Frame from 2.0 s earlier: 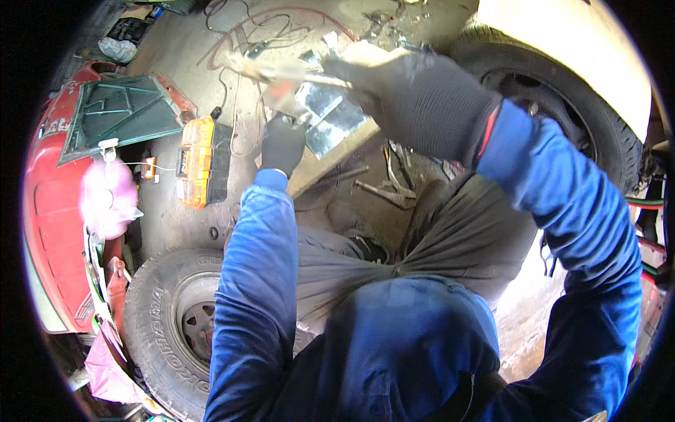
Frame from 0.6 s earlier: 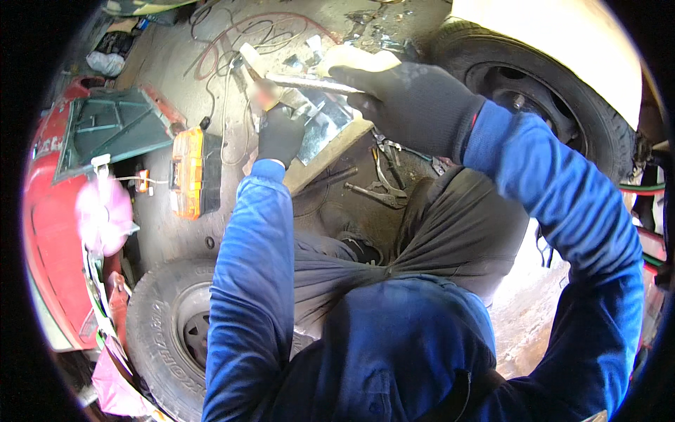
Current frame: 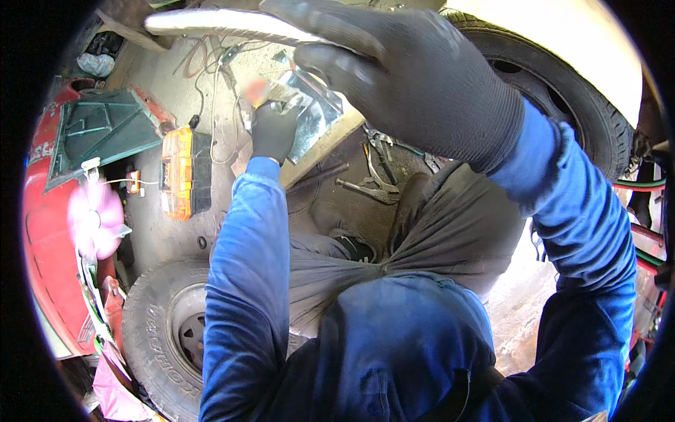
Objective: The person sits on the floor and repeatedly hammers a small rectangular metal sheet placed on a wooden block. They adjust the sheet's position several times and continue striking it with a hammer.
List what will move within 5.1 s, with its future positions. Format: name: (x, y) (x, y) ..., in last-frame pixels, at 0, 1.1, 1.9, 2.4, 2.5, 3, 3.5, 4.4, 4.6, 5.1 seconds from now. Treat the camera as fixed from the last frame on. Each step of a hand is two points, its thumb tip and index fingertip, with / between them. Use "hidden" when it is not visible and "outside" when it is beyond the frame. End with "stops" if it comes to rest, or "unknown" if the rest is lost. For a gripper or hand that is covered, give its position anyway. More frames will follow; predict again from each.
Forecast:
metal-handled hammer: (237, 23) (158, 153) (144, 96) (174, 128) (193, 105) (178, 70) (163, 59) (249, 80) (215, 22) (267, 72)
L-shaped steel bar: (280, 95) (251, 126) (257, 116) (262, 113) (262, 112) (263, 107) (268, 104) (279, 91) (281, 89) (294, 97)
left hand: (297, 102)/(288, 105) (260, 137)/(254, 145) (269, 128)/(262, 133) (272, 120)/(264, 125) (272, 119)/(266, 127) (275, 118)/(267, 121) (280, 113)/(274, 121) (290, 100)/(278, 104) (293, 100)/(283, 102) (303, 96)/(290, 92)
right hand: (335, 74)/(295, 31) (292, 108)/(272, 77) (273, 81)/(246, 66) (271, 92)/(248, 63) (295, 93)/(278, 66) (270, 82)/(225, 47) (278, 75)/(256, 49) (325, 83)/(305, 62) (308, 55)/(287, 26) (340, 71)/(320, 37)

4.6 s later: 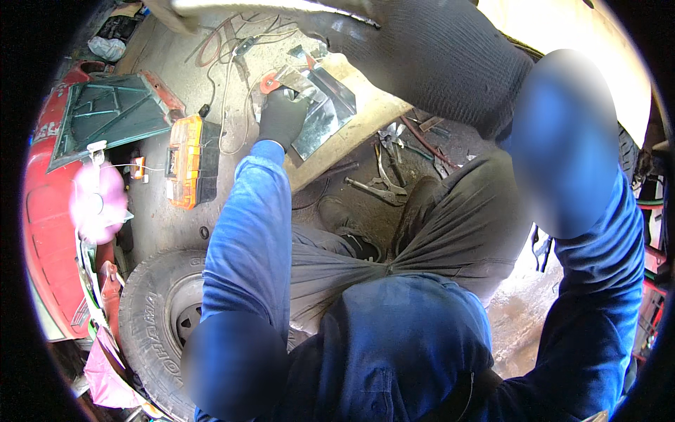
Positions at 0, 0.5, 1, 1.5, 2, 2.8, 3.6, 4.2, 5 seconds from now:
metal-handled hammer: (269, 3) (315, 63) (375, 92) (409, 111) (418, 139) stops
shiny rectangular metal sheet: (322, 112) (322, 112) (322, 112) (322, 112) (371, 179) (378, 122) (402, 87) (263, 45) (277, 93)
L-shaped steel bar: (298, 83) (311, 92) (258, 109) (235, 109) (246, 160) (297, 185) (259, 125) (270, 116) (257, 97)
long wooden plank: (340, 132) (340, 132) (340, 132) (340, 132) (340, 132) (322, 154) (301, 102) (300, 107) (301, 110)
left hand: (310, 95)/(299, 97) (320, 92)/(307, 87) (274, 113)/(273, 117) (242, 116)/(241, 107) (250, 166)/(244, 159) (299, 200)/(289, 191) (271, 139)/(264, 137) (273, 118)/(266, 117) (257, 104)/(261, 111)
right hand: (340, 52)/(320, 21) (368, 71)/(349, 35) (388, 113)/(395, 90) (405, 133)/(411, 123) (398, 169)/(408, 154) (434, 142)/(445, 139) (459, 98)/(469, 108) (436, 58)/(435, 52) (314, 147)/(300, 126)

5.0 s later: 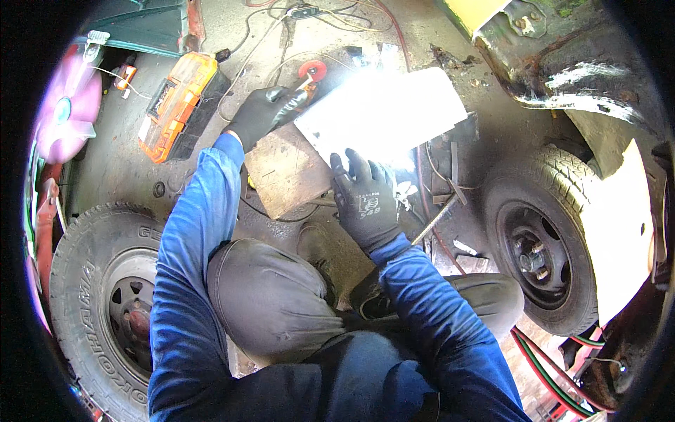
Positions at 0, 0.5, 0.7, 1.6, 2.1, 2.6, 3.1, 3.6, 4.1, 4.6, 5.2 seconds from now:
shiny rectangular metal sheet: (353, 121) (351, 124) (350, 124) (365, 117) (420, 94) (416, 94) (368, 198) (365, 206) (347, 212) (344, 191) (325, 193)
L-shaped steel bar: (301, 87) (310, 108) (308, 105) (249, 184) (251, 185) (260, 183) (293, 191) (292, 186) (291, 182) (289, 177) (277, 160)
long wooden plank: (348, 139) (348, 139) (354, 137) (352, 145) (346, 149) (340, 149) (337, 110) (341, 121) (340, 120) (341, 121) (357, 127)
left hand: (299, 96)/(294, 103) (319, 115)/(303, 112) (318, 120)/(296, 115) (265, 194)/(261, 200) (273, 195)/(271, 201) (273, 194)/(275, 203) (304, 199)/(314, 213) (304, 194)/(304, 208) (302, 204)/(309, 205) (299, 193)/(302, 202) (281, 178)/(283, 177)
right hand: (341, 187)/(339, 156) (354, 177)/(397, 160) (355, 167)/(394, 154) (389, 94)/(395, 95) (452, 90)/(446, 91) (461, 115)/(454, 103) (389, 224)/(385, 225) (367, 232)/(360, 238) (337, 245)/(325, 247) (326, 220)/(311, 227) (354, 208)/(365, 191)

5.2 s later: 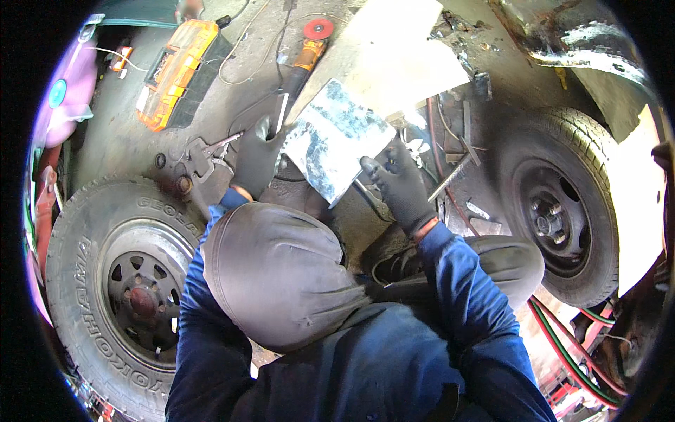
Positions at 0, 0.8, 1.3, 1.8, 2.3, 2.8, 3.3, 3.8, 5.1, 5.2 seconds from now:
metal-handled hammer: (451, 175) (451, 175) (451, 175) (451, 175) (451, 175) (451, 175) (451, 175) hidden (432, 172) (432, 167)
shiny rectangular metal sheet: (336, 140) (352, 122) (384, 123) (413, 125) (411, 109) (410, 106) (417, 107) stops
L-shaped steel bar: (283, 112) (324, 72) (335, 91) (355, 89) (362, 75) (353, 39) (360, 62) (369, 58) (362, 40) (360, 38)
long wooden plank: (369, 74) (404, 67) (407, 43) (411, 47) stops
left hand: (288, 129)/(289, 130) (322, 82)/(318, 75) (350, 106)/(347, 111) (373, 114)/(358, 81) (373, 101)/(363, 64) (358, 32)/(367, 27) (364, 86)/(356, 84) (367, 79)/(347, 87) (367, 59)/(358, 61) (360, 55)/(361, 55)
right hand: (367, 158)/(378, 141) (410, 113)/(431, 114) (424, 79)/(426, 65) (448, 117)/(452, 104) (433, 111)/(443, 99) (436, 107)/(437, 98) (464, 138)/(462, 136) (435, 191)/(445, 185) (433, 219)/(442, 185) (431, 217)/(441, 187)

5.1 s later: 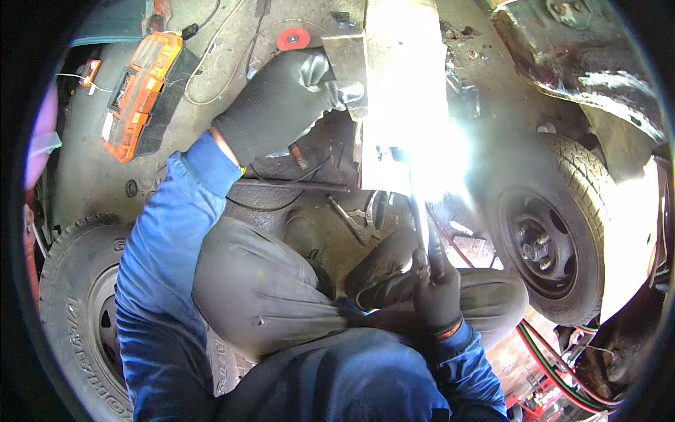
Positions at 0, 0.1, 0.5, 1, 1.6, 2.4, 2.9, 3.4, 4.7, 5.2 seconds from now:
metal-handled hammer: (420, 211) (420, 208) (421, 213) (423, 212) (479, 148) (519, 172) hidden (528, 146) (495, 153) (658, 190)
L-shaped steel bar: (347, 69) (345, 66) (363, 78) (374, 80) (385, 89) (356, 83) (388, 96) (369, 90) (402, 115) (397, 94)
left hand: (352, 94)/(341, 94) (345, 90)/(345, 86) (374, 103)/(348, 107) (375, 102)/(343, 106) (381, 118)/(376, 106) (363, 103)/(339, 111) (386, 123)/(375, 109) (373, 114)/(359, 110) (406, 131)/(402, 117) (397, 122)/(382, 113)
right hand: (420, 260)/(430, 225) (418, 260)/(429, 227) (420, 257)/(424, 233) (426, 256)/(432, 225) (519, 273)/(529, 201) (519, 274)/(542, 225) (615, 307)/(659, 247) (534, 276)/(558, 218) (533, 266)/(556, 211) (622, 305)/(656, 246)

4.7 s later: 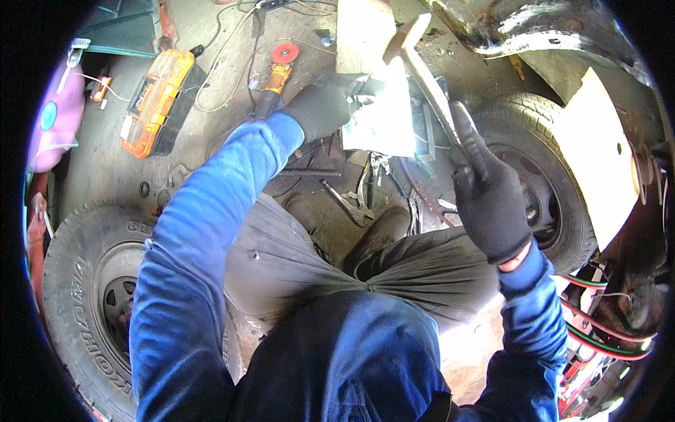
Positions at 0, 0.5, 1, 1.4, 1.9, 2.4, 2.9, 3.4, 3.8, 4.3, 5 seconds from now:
metal-handled hammer: (432, 93) (567, 63) (505, 76) (457, 94) (530, 68) (609, 91) (569, 90) (472, 122) (423, 150) (484, 113) (600, 99)
L-shaped steel bar: (366, 88) (362, 76) (363, 75) (379, 84) (386, 81) (387, 81) (382, 73) (382, 72) (374, 71) (399, 80) (404, 85)
left hand: (370, 97)/(367, 91) (364, 94)/(355, 93) (365, 90)/(351, 100) (376, 91)/(364, 93) (381, 95)/(374, 92) (389, 96)/(372, 102) (384, 91)/(377, 92) (380, 89)/(374, 90) (377, 92)/(364, 98) (396, 96)/(385, 94) (403, 101)/(393, 98)
right hand: (480, 155)/(475, 102) (563, 136)/(569, 82) (523, 144)/(530, 92) (482, 161)/(483, 115) (516, 153)/(524, 107) (572, 150)/(582, 110) (574, 149)/(579, 111) (471, 172)/(478, 145) (427, 181)/(432, 163) (496, 170)/(502, 135) (549, 157)/(570, 119)

